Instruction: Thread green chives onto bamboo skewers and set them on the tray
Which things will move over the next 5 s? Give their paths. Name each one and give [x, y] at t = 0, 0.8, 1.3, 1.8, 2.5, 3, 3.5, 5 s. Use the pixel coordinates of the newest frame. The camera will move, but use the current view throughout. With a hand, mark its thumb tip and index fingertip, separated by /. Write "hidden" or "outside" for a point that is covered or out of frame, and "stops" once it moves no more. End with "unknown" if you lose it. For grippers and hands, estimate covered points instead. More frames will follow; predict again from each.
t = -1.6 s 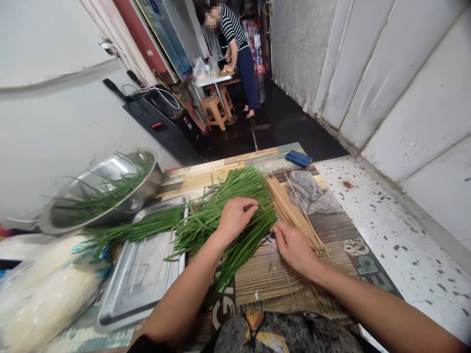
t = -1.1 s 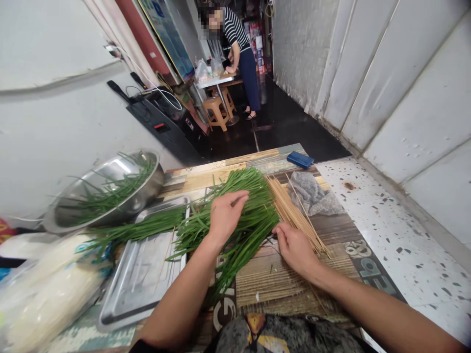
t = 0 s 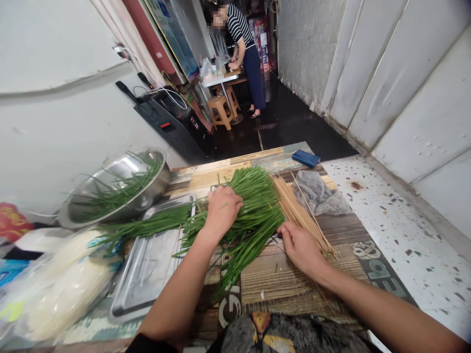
left hand: [242, 204]/[242, 204] [264, 202]/[266, 205] [265, 205]/[267, 205] [256, 204]/[259, 203] [264, 203]/[266, 203] [263, 204]/[266, 204] [256, 203]/[259, 202] [262, 202]/[264, 206]

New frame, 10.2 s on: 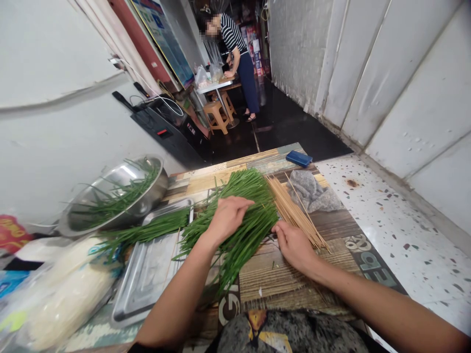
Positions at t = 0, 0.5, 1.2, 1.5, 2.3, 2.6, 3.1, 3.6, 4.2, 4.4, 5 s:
left hand: [250, 206]/[256, 204] [255, 201]/[253, 202] [257, 208]/[257, 208] [256, 202]/[258, 202] [259, 203]/[262, 203] [260, 203]/[263, 204] [253, 201]/[254, 202] [260, 209]/[259, 208] [257, 201]/[259, 202] stops

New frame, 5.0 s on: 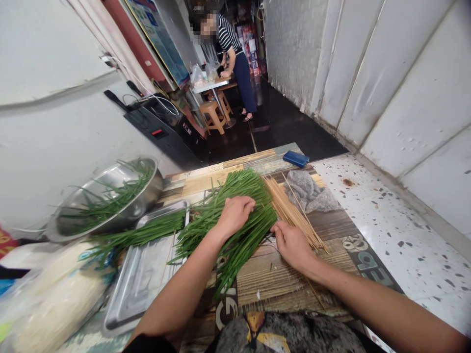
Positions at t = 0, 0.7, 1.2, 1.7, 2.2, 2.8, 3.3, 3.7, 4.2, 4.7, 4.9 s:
left hand: [254, 203]/[256, 210] [249, 200]/[254, 195] [254, 207]/[255, 205] [255, 205]/[255, 206] [256, 205]/[259, 207] [257, 206]/[260, 206] [257, 206]/[261, 206] [251, 205]/[255, 204] [259, 208]/[257, 209] [257, 202]/[256, 203] [253, 203]/[252, 203]

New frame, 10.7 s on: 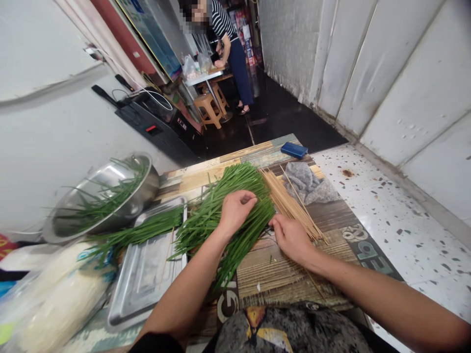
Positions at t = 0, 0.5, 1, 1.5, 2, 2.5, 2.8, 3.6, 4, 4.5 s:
bamboo skewer threaded with green chives: [252, 221] [251, 221] [251, 221] [252, 221] [253, 222] [241, 219] [219, 189] [219, 192] [270, 186] [257, 206]
left hand: [255, 199]/[256, 199] [256, 199]/[256, 199] [256, 198]/[258, 198] [256, 198]/[258, 198] [257, 202]/[261, 201] [238, 220]/[242, 216] [225, 235]/[225, 245] [221, 241]/[207, 210] [218, 248]/[225, 246] [188, 216]/[196, 212]
right hand: [275, 222]/[269, 226] [275, 221]/[269, 226] [275, 221]/[269, 225] [276, 222]/[269, 226] [276, 221]/[270, 225] [266, 217]/[263, 221] [256, 162]/[255, 162] [270, 179]/[266, 172] [339, 183]/[320, 174] [296, 209]/[291, 210]

